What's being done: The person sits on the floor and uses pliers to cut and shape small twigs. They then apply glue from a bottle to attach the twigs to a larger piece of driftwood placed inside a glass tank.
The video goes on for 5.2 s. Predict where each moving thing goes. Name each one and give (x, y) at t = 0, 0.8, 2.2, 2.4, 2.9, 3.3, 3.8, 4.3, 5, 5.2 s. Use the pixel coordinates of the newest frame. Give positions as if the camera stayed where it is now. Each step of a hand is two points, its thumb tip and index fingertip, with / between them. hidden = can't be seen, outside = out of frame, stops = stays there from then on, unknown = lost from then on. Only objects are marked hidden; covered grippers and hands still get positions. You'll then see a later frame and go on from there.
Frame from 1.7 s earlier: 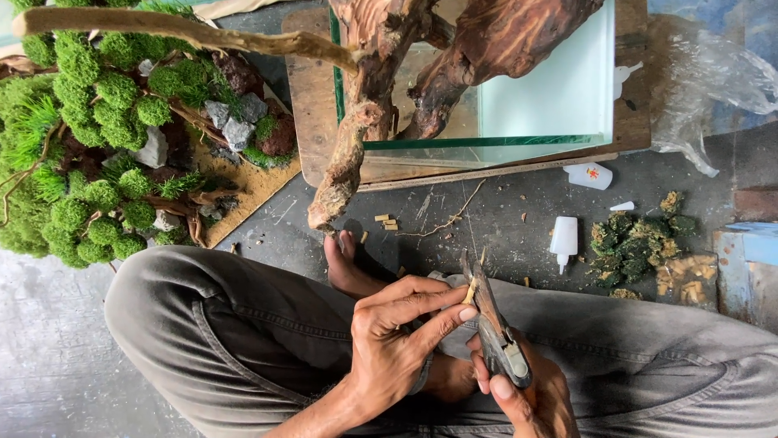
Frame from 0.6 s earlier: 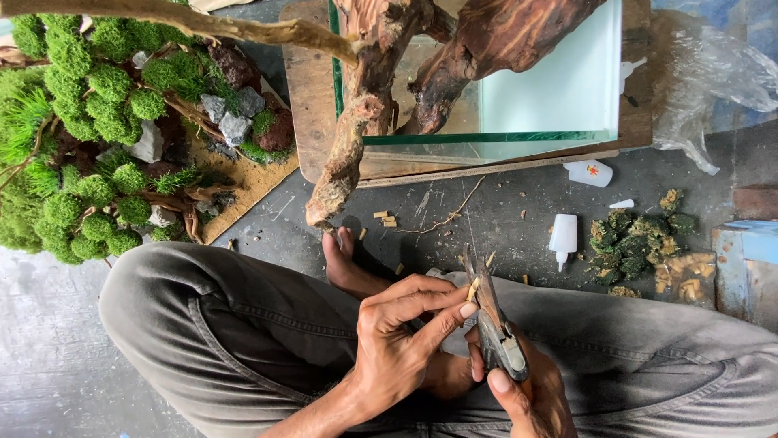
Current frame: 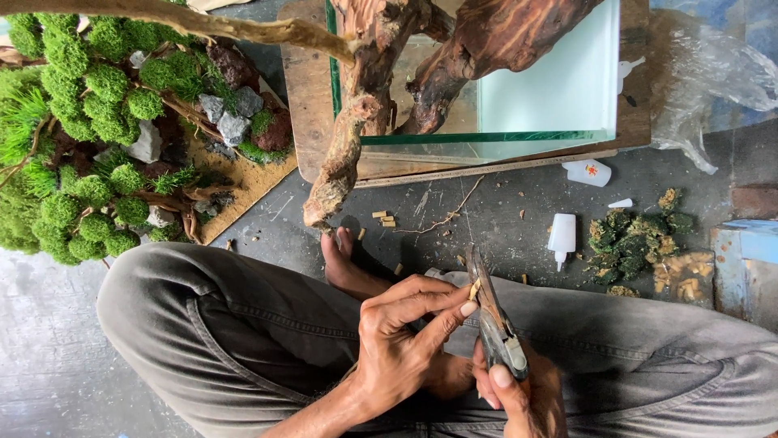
orange-handled cutting pliers: (501, 338) (491, 337) (482, 328) (514, 304) (453, 257) (441, 228) (453, 218) (432, 255) stops
short pale twig: (474, 292) (447, 288) (444, 295) (423, 291) (331, 297) (356, 329) (388, 339) (377, 317) (386, 307) (386, 306)
left hand: (470, 310)/(473, 291) (441, 282)/(443, 268) (438, 276)/(444, 270) (417, 268)/(425, 258) (325, 279)/(334, 253) (349, 309)/(363, 274) (384, 323)/(374, 297) (370, 313)/(349, 287) (333, 288)/(352, 284) (318, 292)/(343, 272)
right hand: (492, 372)/(477, 365) (489, 368)/(464, 339) (481, 342)/(460, 352) (513, 318)/(484, 331) (448, 272)/(483, 248) (438, 247)/(476, 207) (445, 238)/(484, 196) (392, 339)/(387, 324) (431, 336)/(411, 313) (437, 330)/(412, 314)

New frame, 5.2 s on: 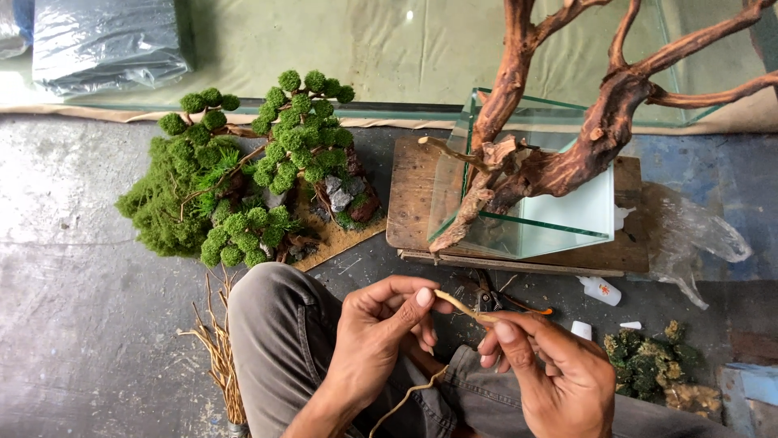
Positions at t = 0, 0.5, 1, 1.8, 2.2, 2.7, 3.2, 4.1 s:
short pale twig: (468, 311) (461, 299) (502, 298) (492, 322) (488, 323) (458, 344) (436, 327) (411, 301)
left hand: (429, 293)/(439, 289) (420, 268)/(432, 287) (454, 261)/(447, 273) (454, 277)/(459, 287) (452, 285)/(458, 282) (446, 293)/(454, 297) (440, 291)/(445, 273) (416, 283)/(426, 259)
right hand: (503, 326)/(483, 322) (478, 326)/(482, 304) (506, 308)/(508, 294) (484, 320)/(488, 302) (479, 320)/(486, 303) (484, 327)/(470, 316) (449, 318)/(436, 329) (433, 276)/(415, 299)

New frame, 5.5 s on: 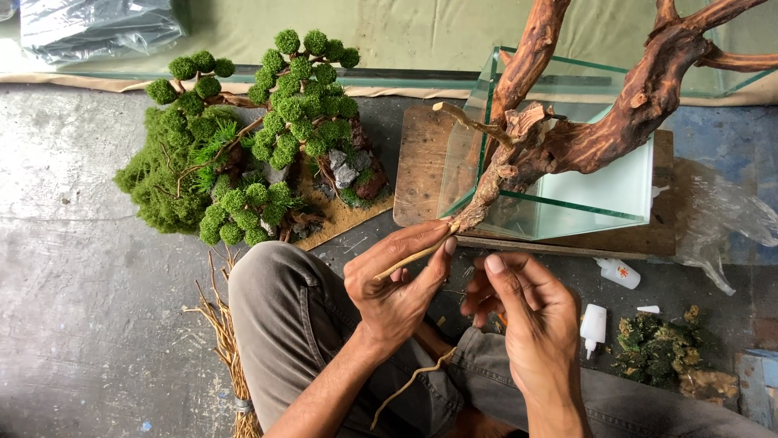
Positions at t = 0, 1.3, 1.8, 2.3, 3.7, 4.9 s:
short pale twig: (413, 257) (420, 247) (420, 245) (407, 246) (352, 296) (391, 292)
left hand: (449, 241)/(444, 235) (453, 251)/(440, 225) (445, 241)/(443, 231) (439, 234)/(440, 233) (377, 302)/(369, 290) (406, 297)/(401, 313)
right hand: (492, 264)/(480, 271) (470, 220)/(474, 236) (469, 221)/(475, 237) (488, 223)/(463, 250) (433, 287)/(427, 280) (442, 305)/(445, 287)

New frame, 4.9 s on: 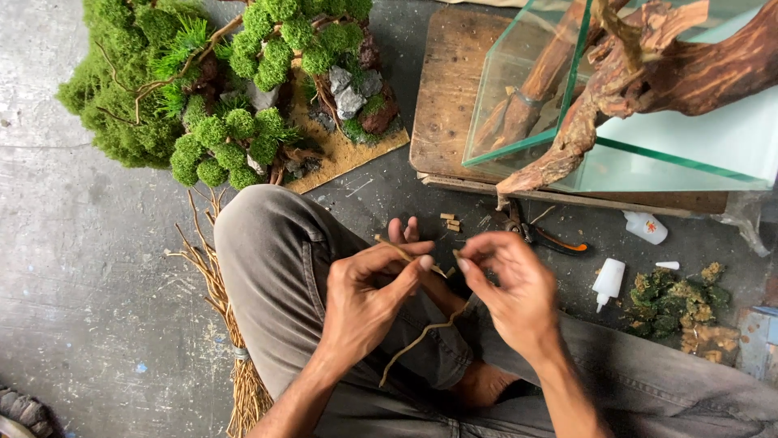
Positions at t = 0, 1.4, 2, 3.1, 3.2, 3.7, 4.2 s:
short pale twig: (410, 257) (453, 287) (458, 286) (462, 289) (463, 289) (462, 289) (453, 284)
small pinch of dried moss: (458, 254) (478, 284) stops
left hand: (428, 263)/(421, 281) (465, 292)/(471, 287) (475, 292)/(480, 291) (474, 295)/(480, 290) (471, 295)/(478, 288) (473, 294)/(477, 291) (474, 291)/(476, 302)
right hand: (464, 267)/(468, 247) (483, 292)/(493, 270) (483, 292)/(494, 268) (491, 292)/(491, 287) (491, 289)/(492, 288) (489, 282)/(488, 294) (486, 286)/(485, 296)

